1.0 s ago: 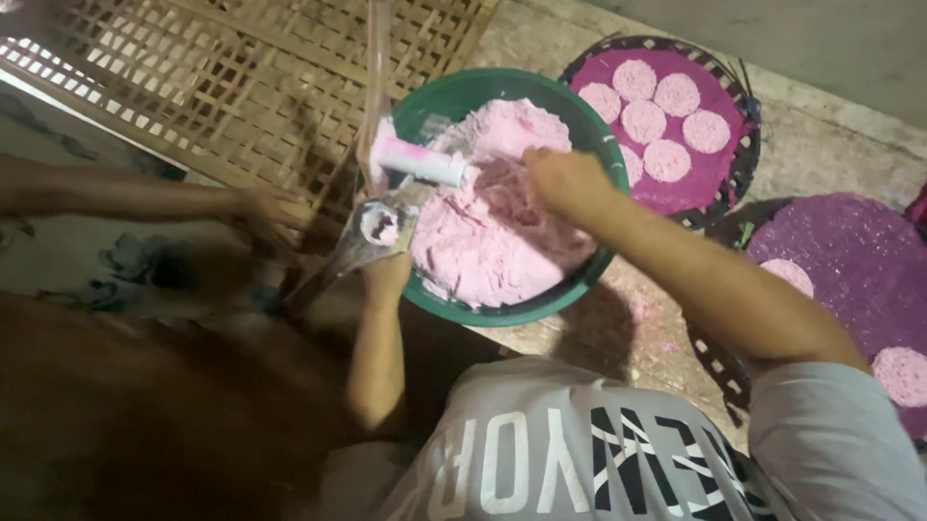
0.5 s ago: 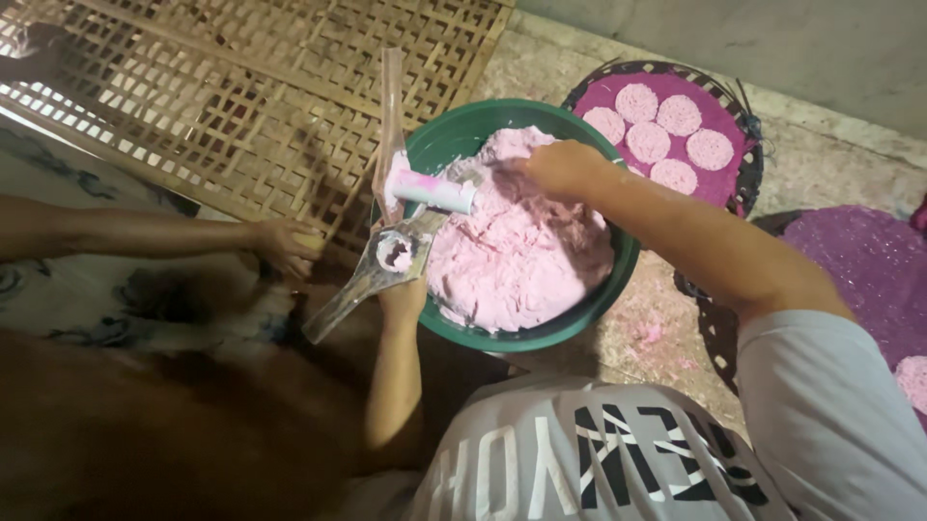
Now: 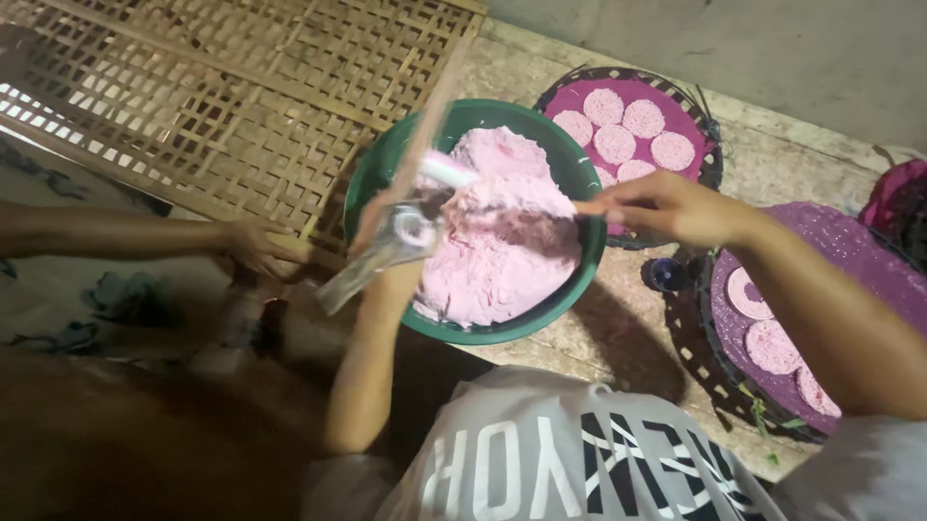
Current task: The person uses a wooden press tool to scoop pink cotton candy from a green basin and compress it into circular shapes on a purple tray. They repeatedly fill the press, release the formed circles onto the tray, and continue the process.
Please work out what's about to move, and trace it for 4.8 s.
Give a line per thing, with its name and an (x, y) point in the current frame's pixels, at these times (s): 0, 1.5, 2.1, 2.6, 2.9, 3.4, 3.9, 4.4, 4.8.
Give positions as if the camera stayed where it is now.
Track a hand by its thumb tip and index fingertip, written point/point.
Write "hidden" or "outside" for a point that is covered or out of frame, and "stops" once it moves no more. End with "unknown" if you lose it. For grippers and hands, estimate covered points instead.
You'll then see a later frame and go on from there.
wooden press with brass cylinder: (411, 214) (476, 208) (433, 188) (404, 135) (438, 147) (782, 384) (866, 340) (816, 305) (806, 297)
wooden-handled spatula: (562, 211) (508, 227) (492, 243) (503, 230) (511, 249) stops
left hand: (433, 224)/(413, 202) (475, 229)/(467, 181) (456, 195)/(433, 154) (425, 161)/(403, 133) (458, 196)/(464, 180) (731, 405)/(752, 372) (830, 369)/(876, 304) (725, 181)/(749, 200) (724, 175)/(745, 194)
right hand: (610, 223)/(584, 216) (546, 243)/(541, 225) (523, 277)/(509, 238) (522, 257)/(504, 229) (549, 215)/(537, 174) (859, 453)/outside outside/(834, 381) (870, 355)/(825, 397) (849, 348)/(820, 390)

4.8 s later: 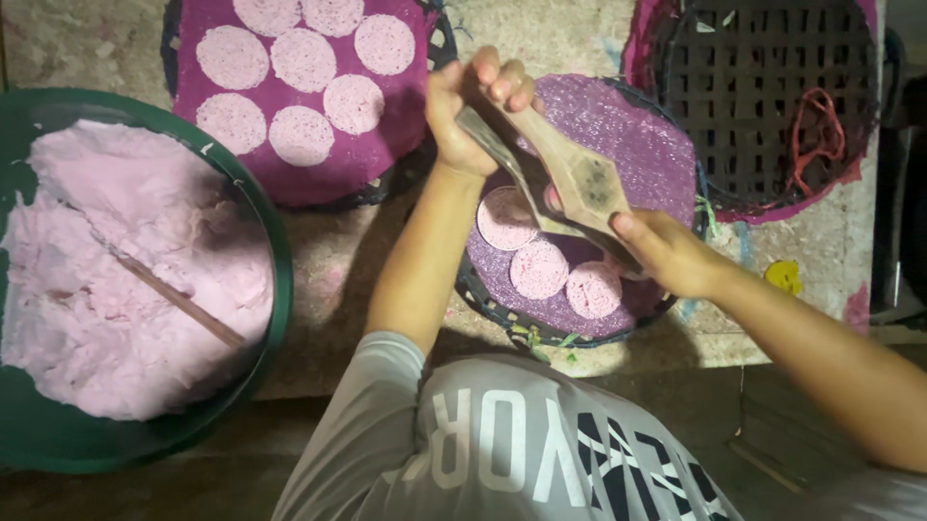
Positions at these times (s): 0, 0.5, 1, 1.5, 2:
wooden press with brass cylinder: (577, 188) (589, 187) (678, 241) (720, 267) (719, 260)
clear plastic ring mold: (507, 219) (507, 219) (507, 219) (528, 211) (534, 185)
left hand: (452, 65)/(482, 87) (494, 187)/(493, 150) (492, 236)/(511, 207) (494, 215)/(518, 178) (514, 221)/(523, 121)
right hand: (624, 222)/(613, 260) (643, 227)/(595, 235) (701, 310)/(647, 258) (734, 344)/(664, 285) (729, 334)/(667, 283)

